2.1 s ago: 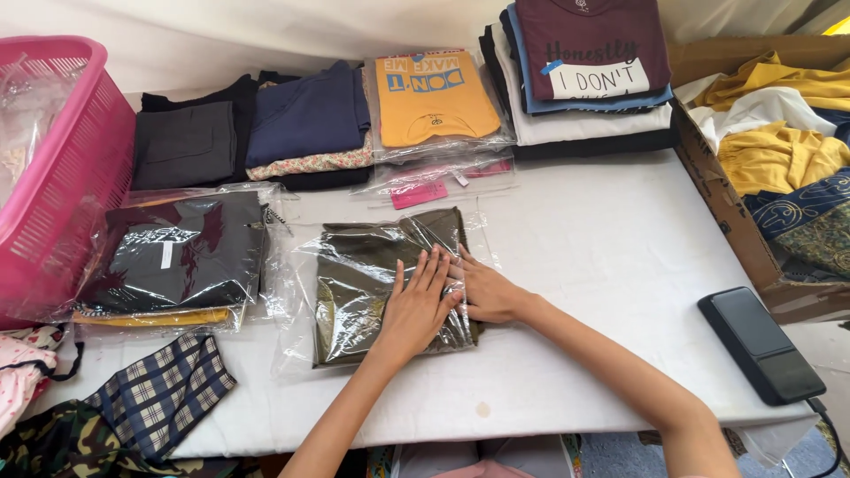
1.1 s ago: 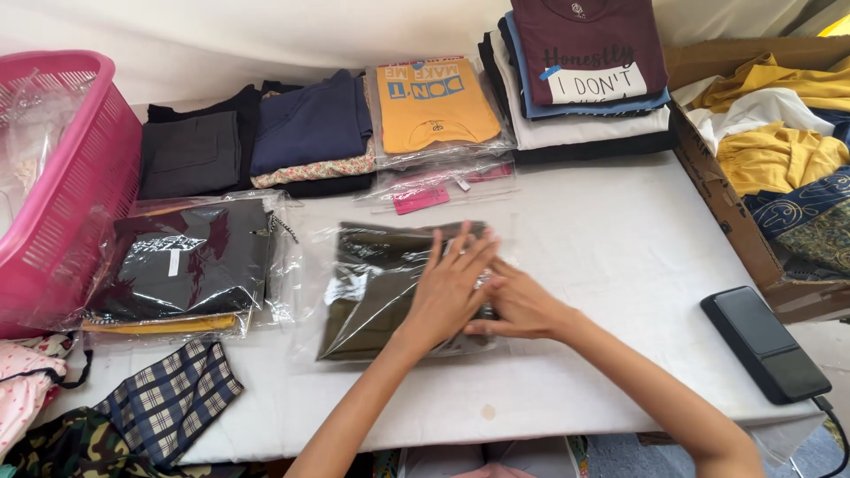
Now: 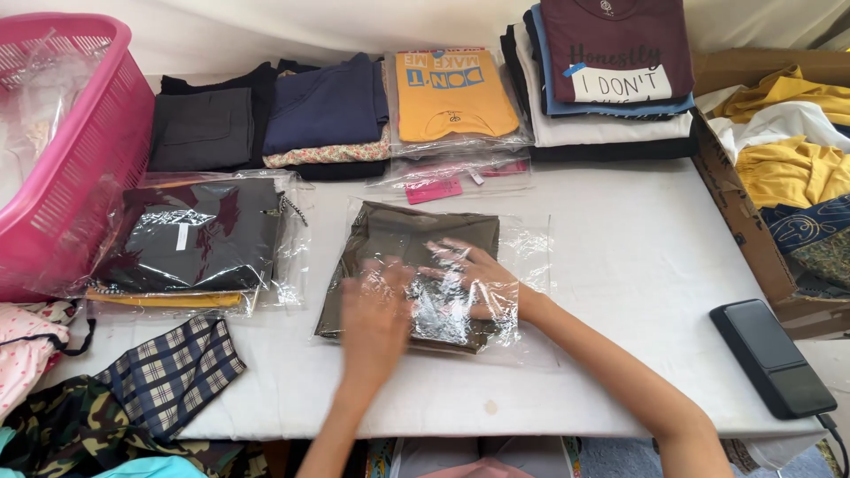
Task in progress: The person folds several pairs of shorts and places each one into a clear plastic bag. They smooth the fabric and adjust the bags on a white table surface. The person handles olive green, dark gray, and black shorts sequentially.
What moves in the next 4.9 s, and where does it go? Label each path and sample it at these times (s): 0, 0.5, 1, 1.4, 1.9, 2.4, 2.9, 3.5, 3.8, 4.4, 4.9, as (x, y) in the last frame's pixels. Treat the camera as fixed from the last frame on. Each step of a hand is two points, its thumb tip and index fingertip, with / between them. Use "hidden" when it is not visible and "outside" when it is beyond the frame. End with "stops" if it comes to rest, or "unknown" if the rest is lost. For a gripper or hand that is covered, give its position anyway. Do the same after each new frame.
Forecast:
olive green folded shorts: (414, 276) (414, 283) (410, 280) (439, 293) (455, 269) stops
clear plastic bag: (428, 276) (432, 285) (427, 281) (452, 294) (470, 271) stops
left hand: (416, 308)/(407, 272) (382, 326)/(336, 288) (346, 268)/(315, 248) (366, 222)/(370, 224) (390, 206)/(403, 211) (389, 206)/(398, 203) (386, 206)/(402, 212) (390, 202)/(397, 203) (389, 205)/(401, 210) (388, 208)/(379, 201) (420, 231)/(413, 205)
right hand: (449, 316)/(423, 272) (408, 291)/(400, 268) (372, 289)/(361, 235) (420, 299)/(403, 252) (418, 259)/(406, 221) (415, 257)/(409, 218) (409, 272)/(387, 247) (410, 266)/(404, 212) (419, 278)/(393, 226) (491, 275)/(475, 230) (544, 259)/(541, 220)

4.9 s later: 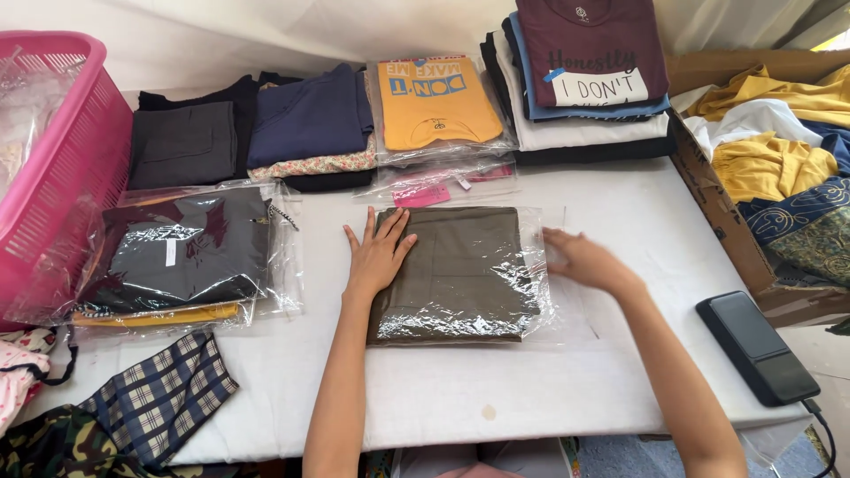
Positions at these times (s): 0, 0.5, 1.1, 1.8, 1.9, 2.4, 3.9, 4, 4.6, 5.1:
olive green folded shorts: (448, 275) (448, 275) (447, 274) (446, 267) (446, 259) (467, 252) stops
clear plastic bag: (465, 276) (465, 275) (468, 274) (462, 271) (461, 268) (476, 266) (469, 257) stops
left hand: (413, 240)/(405, 213) (413, 238)/(393, 206) (452, 264)/(436, 221) (489, 345)/(525, 323) (469, 341)/(509, 327) (464, 367)/(464, 348) (476, 352)/(477, 306) (476, 351)/(477, 306) (476, 355)/(476, 308) (490, 333)/(503, 296)
right hand: (537, 263)/(533, 224) (468, 284)/(472, 234) (562, 232)/(574, 204) (502, 239)/(492, 219) (516, 247)/(510, 227) (597, 253)/(561, 269) (552, 268)/(569, 237) (529, 284)/(538, 243) (551, 289)/(558, 249) (555, 278)/(565, 243)

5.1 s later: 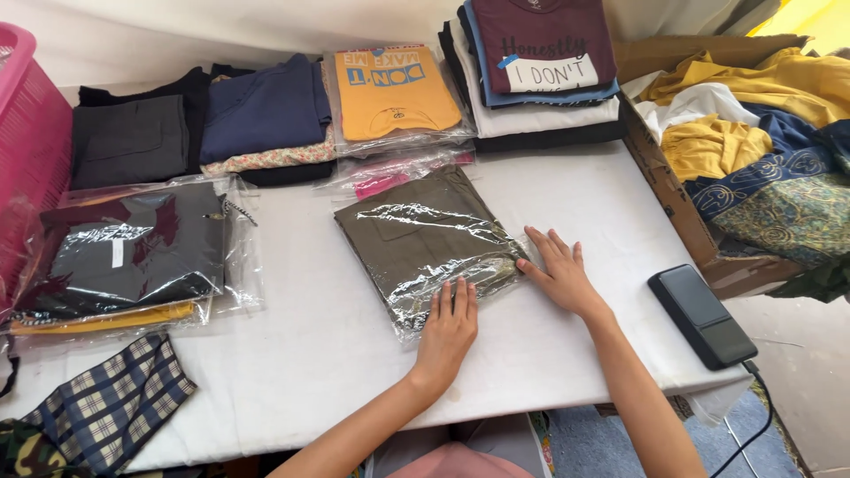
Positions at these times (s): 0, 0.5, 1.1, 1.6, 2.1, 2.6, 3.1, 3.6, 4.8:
olive green folded shorts: (428, 246) (428, 244) (460, 217) (452, 261) (419, 243) (165, 232) (154, 258) (133, 252) (107, 254)
clear plastic bag: (430, 250) (430, 248) (454, 217) (448, 262) (415, 245) (163, 234) (148, 261) (123, 255) (102, 256)
left hand: (457, 321)/(469, 284) (443, 294)/(452, 273) (367, 204)/(385, 208) (393, 264)/(374, 251) (358, 259)/(341, 243) (78, 258)/(89, 251) (71, 265)/(25, 267) (97, 236)/(52, 229) (128, 247)/(58, 228)
right hand: (519, 264)/(527, 230) (532, 243)/(529, 226) (565, 227)/(526, 222) (518, 255)/(519, 230) (482, 246)/(490, 208) (261, 225)/(261, 212) (239, 257)/(235, 245) (210, 252)/(227, 236) (356, 284)/(347, 245)

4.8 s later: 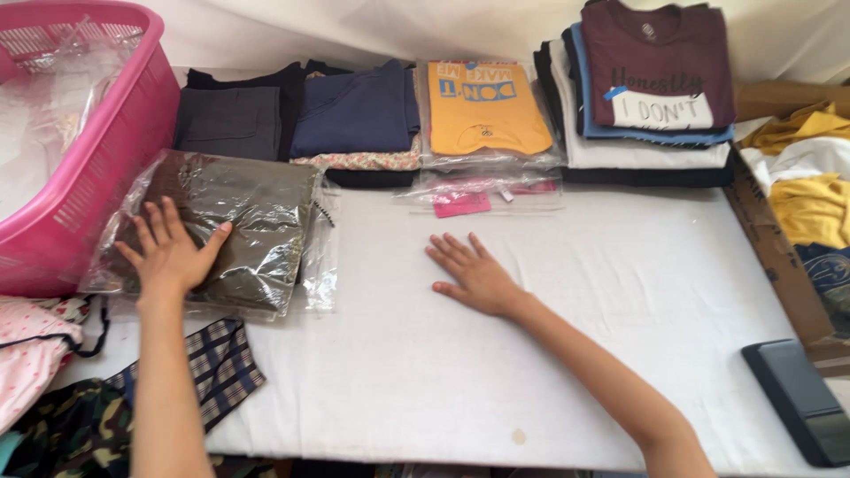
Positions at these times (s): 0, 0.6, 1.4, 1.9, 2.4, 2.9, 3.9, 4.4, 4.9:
dark gray folded shorts: (227, 123) (217, 130) (215, 128) (210, 107) (371, 76) (528, 278) stops
left hand: (222, 220)/(163, 193) (265, 142)/(260, 147) (241, 140)/(234, 150) (211, 112)/(208, 123) (334, 68)/(344, 75) (469, 276)/(480, 277) (376, 227)/(356, 190) unknown
right hand: (430, 288)/(424, 247) (426, 290)/(422, 248) (428, 293)/(425, 251) (428, 290)/(424, 250) (452, 266)/(441, 239) (566, 282)/(589, 244) (511, 291)/(525, 247) stops

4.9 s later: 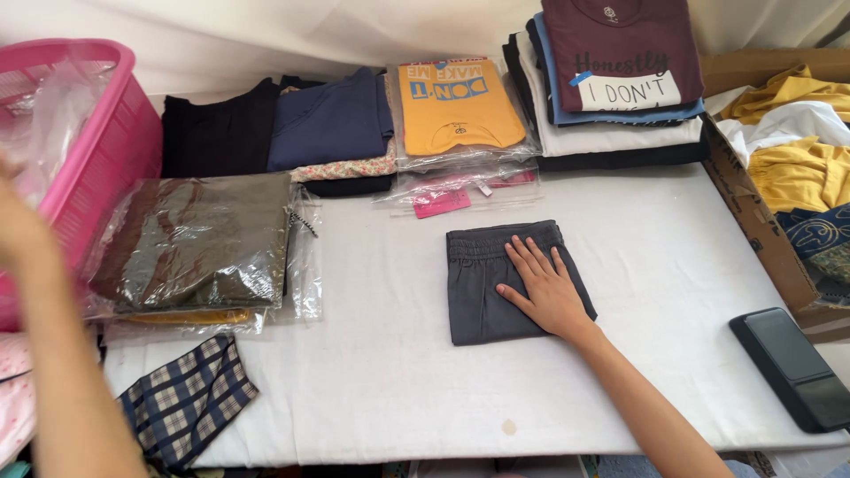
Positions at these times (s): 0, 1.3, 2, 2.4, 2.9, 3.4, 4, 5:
dark gray folded shorts: (515, 283) (515, 283) (515, 283) (515, 283) (515, 283) (517, 282) (519, 283) (594, 209)
clear plastic bag: hidden (457, 271) (465, 276) (431, 300) (426, 288) (423, 297) (430, 297) (422, 302)
right hand: (499, 289)/(510, 244) (537, 261)/(538, 251) (587, 241)/(613, 217) (550, 282)/(551, 249) (556, 254)/(569, 235) (552, 259)/(576, 225) (541, 277)/(567, 230) (604, 198)/(698, 120)

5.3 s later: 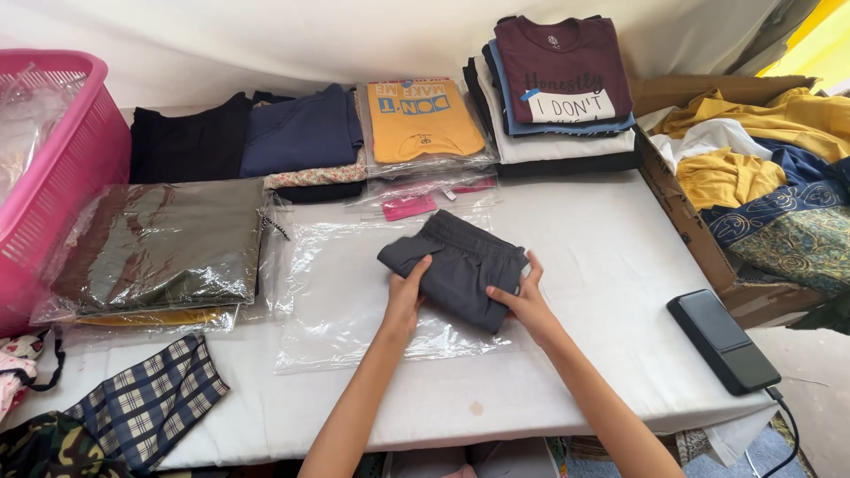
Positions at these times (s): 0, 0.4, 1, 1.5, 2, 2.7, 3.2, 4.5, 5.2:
dark gray folded shorts: (458, 270) (484, 274) (483, 259) (492, 278) (537, 249) (512, 273) (513, 277) (477, 277) (441, 289)
left hand: (420, 254)/(426, 253) (455, 292)/(464, 260) (469, 308)/(480, 267) (489, 313)/(480, 261) (467, 296)/(448, 264) (455, 269)/(457, 245) (455, 271)/(452, 246) (486, 306)/(478, 300) (447, 265)/(440, 241)
right hand: (489, 286)/(537, 245) (495, 295)/(535, 246) (509, 291)/(527, 230) (513, 280)/(501, 265) (550, 245)/(555, 239) (508, 277)/(507, 254) (512, 283)/(496, 268) (462, 324)/(438, 289) (446, 327)/(433, 285)

